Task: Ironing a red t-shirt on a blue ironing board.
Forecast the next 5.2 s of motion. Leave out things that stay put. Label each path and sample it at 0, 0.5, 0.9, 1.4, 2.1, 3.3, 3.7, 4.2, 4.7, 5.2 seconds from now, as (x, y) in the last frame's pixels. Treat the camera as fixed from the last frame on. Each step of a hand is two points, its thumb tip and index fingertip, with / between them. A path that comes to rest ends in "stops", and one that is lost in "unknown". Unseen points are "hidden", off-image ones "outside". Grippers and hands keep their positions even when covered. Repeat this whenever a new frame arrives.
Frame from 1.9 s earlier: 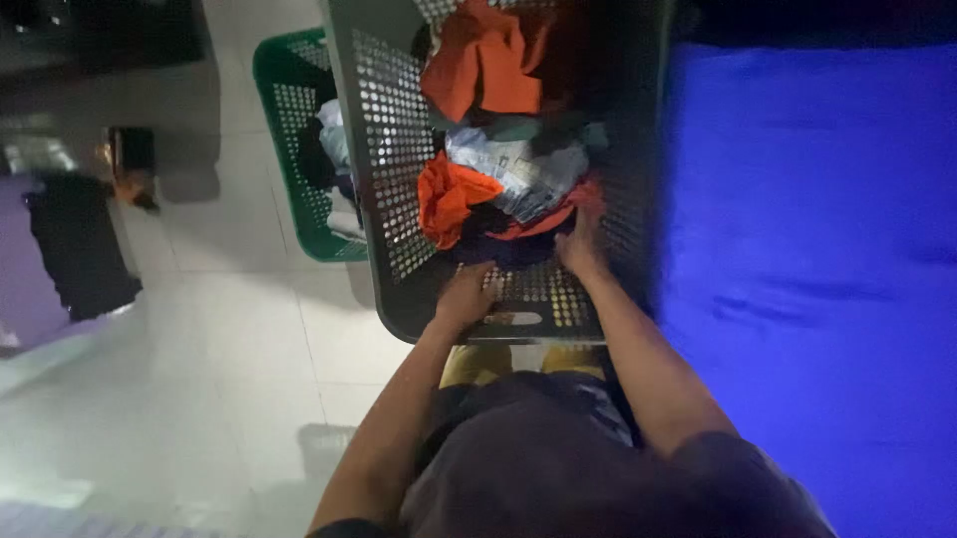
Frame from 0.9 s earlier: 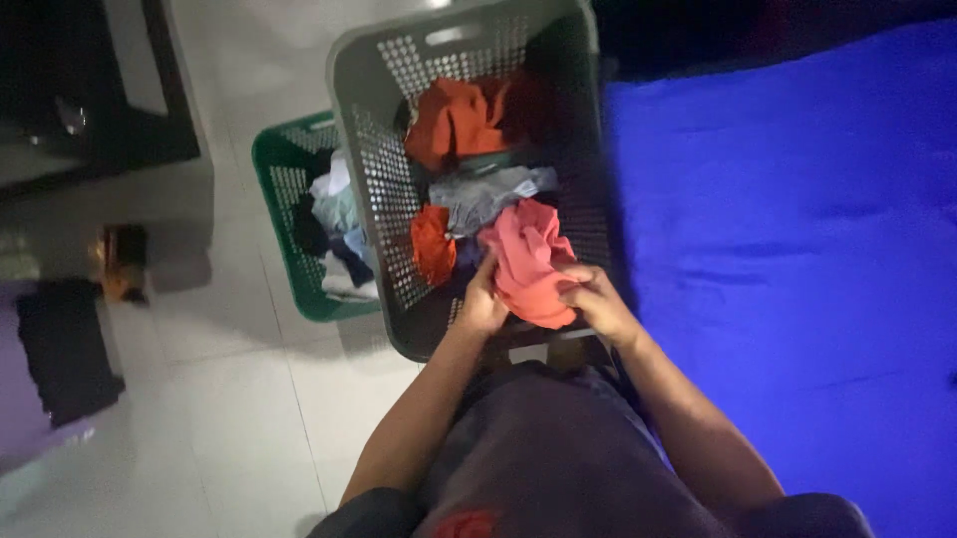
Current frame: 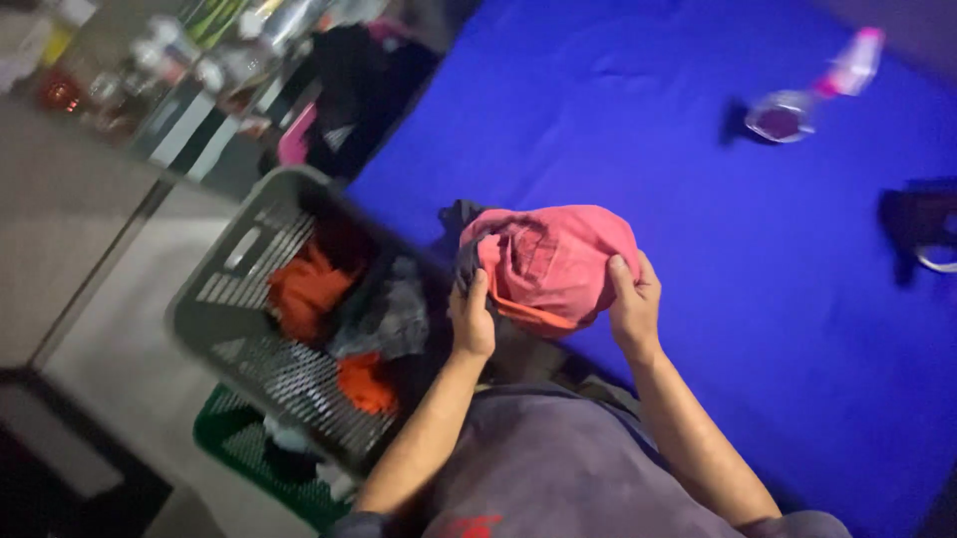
red Transformers t-shirt: (546, 266) (659, 238) (656, 240) (658, 232) (652, 227) (707, 246) (701, 270) (698, 192) (716, 198) (708, 199)
left hand: (479, 273)/(484, 252) (563, 232)/(553, 222) (548, 229)/(533, 224) (550, 220)/(535, 216) (539, 228)/(534, 230) (623, 233)/(626, 216) (626, 176)/(627, 139) (584, 197)/(547, 164) (577, 184)/(569, 192) (585, 231)/(581, 207)
right hand: (613, 258)/(607, 245) (732, 301)/(746, 292) (702, 306)/(743, 298) (698, 301)/(756, 293) (657, 313)/(664, 297) (743, 333)/(766, 305) (788, 306)/(766, 282) (739, 279)/(770, 271) (888, 325)/(896, 323) (728, 324)/(757, 331)

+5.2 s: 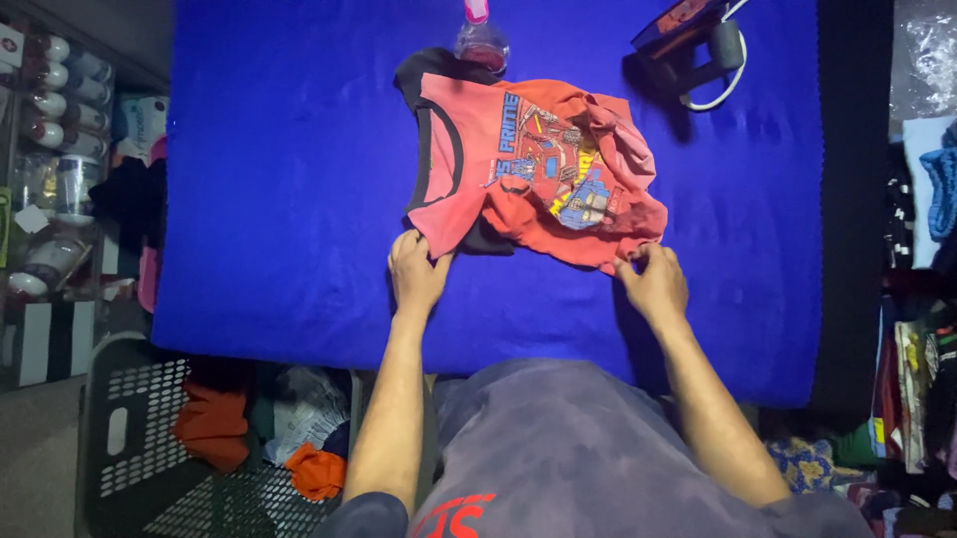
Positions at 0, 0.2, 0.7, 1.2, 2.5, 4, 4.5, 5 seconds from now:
red Transformers t-shirt: (535, 167) (534, 171) (540, 172) (536, 187) (549, 204) (529, 200) (523, 220) (521, 225)
left hand: (450, 253)/(434, 235) (418, 226)/(418, 213) (488, 283)/(465, 244) (454, 252)/(454, 254) (457, 148)/(426, 117) (511, 298)/(496, 267) (497, 343)/(476, 335) (531, 278)/(510, 237)
right hand: (617, 261)/(643, 253) (662, 239)/(676, 236) (658, 256)/(681, 248) (673, 266)/(671, 251) (648, 161)/(688, 132) (647, 249)/(653, 254) (619, 342)/(617, 339) (631, 195)/(636, 191)

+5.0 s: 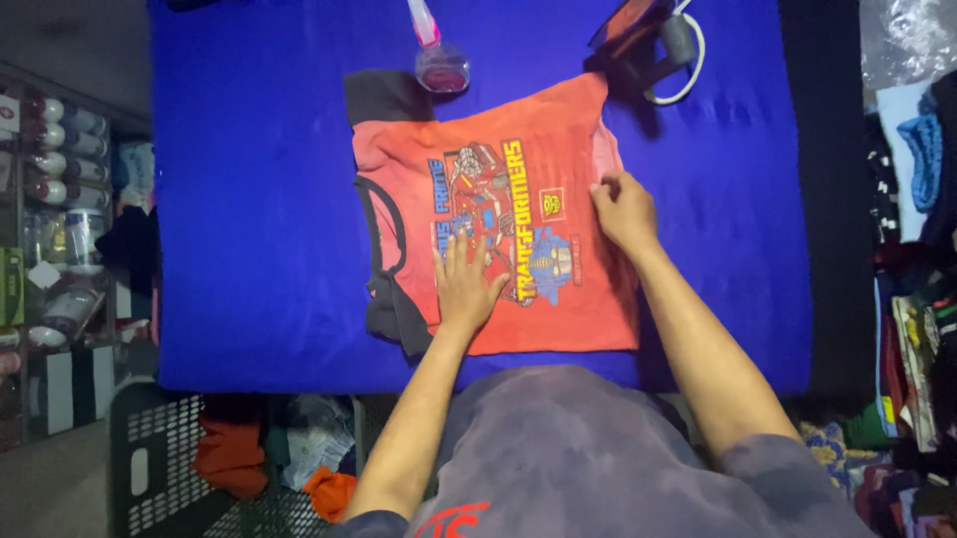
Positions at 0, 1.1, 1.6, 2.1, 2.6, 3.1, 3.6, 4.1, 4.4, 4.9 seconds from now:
left hand: (508, 275)/(484, 237) (509, 270)/(481, 232) (509, 271)/(483, 233) (512, 272)/(485, 235) (510, 273)/(484, 236) (512, 277)/(491, 237) (540, 297)/(522, 251) (496, 190)/(494, 166) (466, 120)/(466, 97) (480, 160)/(468, 133)
right hand: (598, 183)/(605, 178) (597, 146)/(612, 136) (641, 144)/(644, 143) (618, 255)/(630, 251) (637, 266)/(650, 267) (608, 321)/(647, 304) (599, 296)/(617, 262) (573, 175)/(590, 139) (560, 139)/(584, 102) (593, 129)/(620, 97)

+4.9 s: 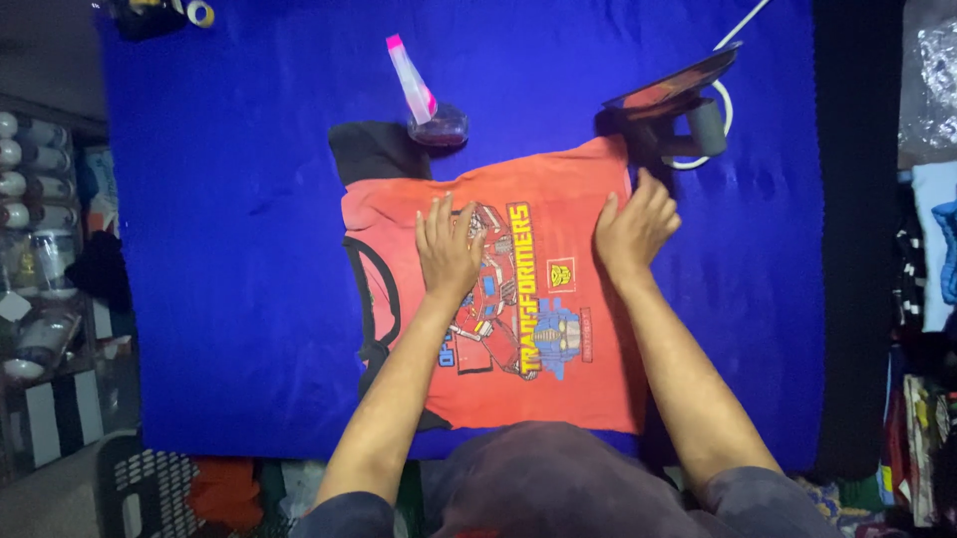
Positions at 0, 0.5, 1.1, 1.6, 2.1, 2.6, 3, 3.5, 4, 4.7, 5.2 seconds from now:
red Transformers t-shirt: (496, 291) (498, 293) (496, 289) (497, 292) (503, 269) (494, 266) (491, 279) (491, 279) (490, 276) (481, 268) (494, 272)
spray bottle with pink nozzle: (431, 109) (431, 109) (431, 109) (431, 109) (431, 109) (431, 109) (431, 109) outside (519, 11) stops
left hand: (482, 231)/(469, 202) (474, 231)/(456, 199) (474, 188)/(464, 167) (600, 150)/(601, 124) (614, 113)/(610, 105) (580, 182)/(580, 155) (436, 210)/(417, 178) (432, 207)/(407, 173) (433, 205)/(405, 173) (437, 202)/(397, 170) (444, 206)/(398, 173)
right hand: (607, 197)/(639, 167) (614, 177)/(633, 172) (616, 176)/(627, 162) (611, 187)/(616, 181) (624, 217)/(645, 222) (592, 211)/(603, 181) (475, 179)/(491, 128) (490, 43)/outside (414, 124)/(438, 124) (400, 89)/(409, 77) (471, 208)/(476, 180)

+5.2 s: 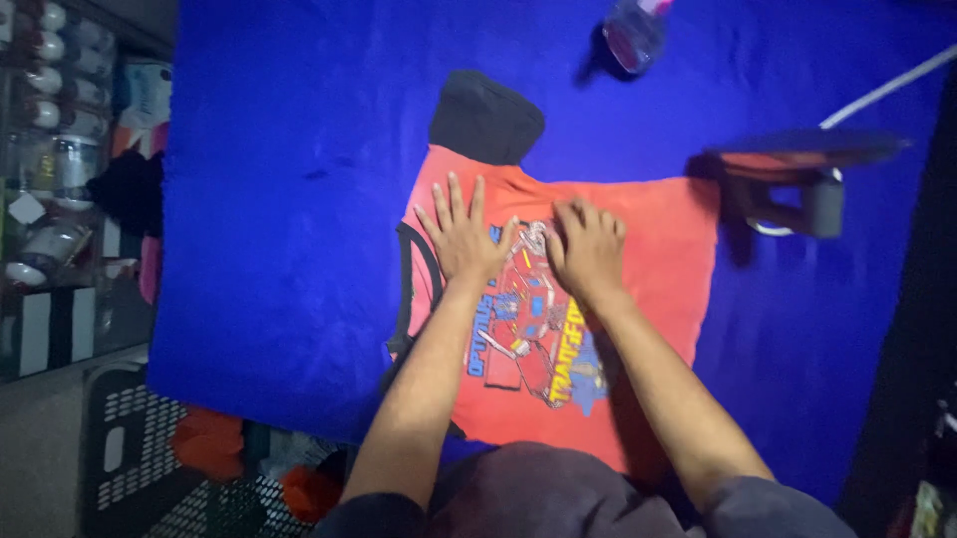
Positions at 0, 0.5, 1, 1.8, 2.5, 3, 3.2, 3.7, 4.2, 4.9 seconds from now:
red Transformers t-shirt: (550, 299) (548, 321) (565, 336) (592, 326) (587, 327) (584, 329) (578, 327) (565, 316) stops
left hand: (517, 222)/(477, 177) (480, 311)/(464, 278) (404, 410)/(393, 394) (404, 396)/(419, 386) (445, 371)/(433, 361) (473, 379)/(459, 353) (483, 352)/(469, 316) (489, 341)/(460, 300) (507, 343)/(482, 297) (505, 339)/(481, 292)
right hand: (548, 232)/(560, 205) (610, 323)/(643, 290) (577, 409)/(590, 381) (497, 505)/(471, 484) (534, 435)/(556, 405) (594, 416)/(621, 390) (605, 386)/(640, 364) (599, 385)/(629, 360) (640, 344)/(670, 330) (648, 187)/(679, 176)

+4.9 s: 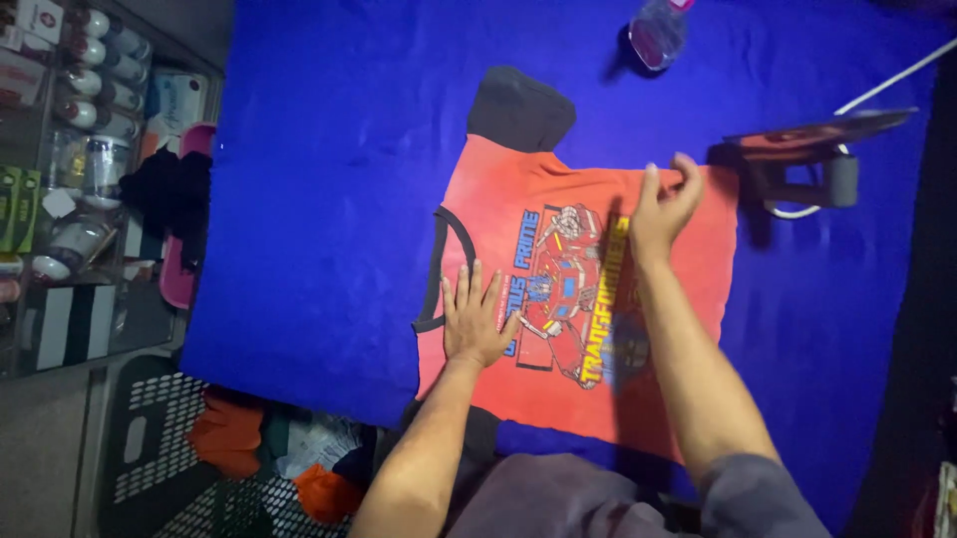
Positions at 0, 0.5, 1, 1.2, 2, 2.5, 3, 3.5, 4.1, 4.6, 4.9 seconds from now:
spray bottle with pink nozzle: (658, 33) (676, 19) (600, 353) (580, 374) (584, 402) (686, 451) (585, 355) (627, 136) (620, 78) stops
left hand: (518, 313)/(495, 269) (514, 310)/(492, 265) (515, 317)/(493, 273) (517, 317)/(495, 274) (491, 345)/(473, 312) (490, 341)/(474, 308) (490, 299)/(460, 273) (485, 306)/(456, 276) (479, 301)/(450, 271) (475, 307)/(445, 278) (478, 313)/(449, 283)
right hand: (652, 168)/(679, 158) outside (578, 340)/(587, 334) (555, 371)/(569, 356) (558, 399)/(571, 384) (676, 430)/(685, 416) (566, 352)/(580, 336) (607, 118)/(633, 108) (608, 108)/(694, 52) (804, 171)/(851, 171) (788, 174)/(828, 179)

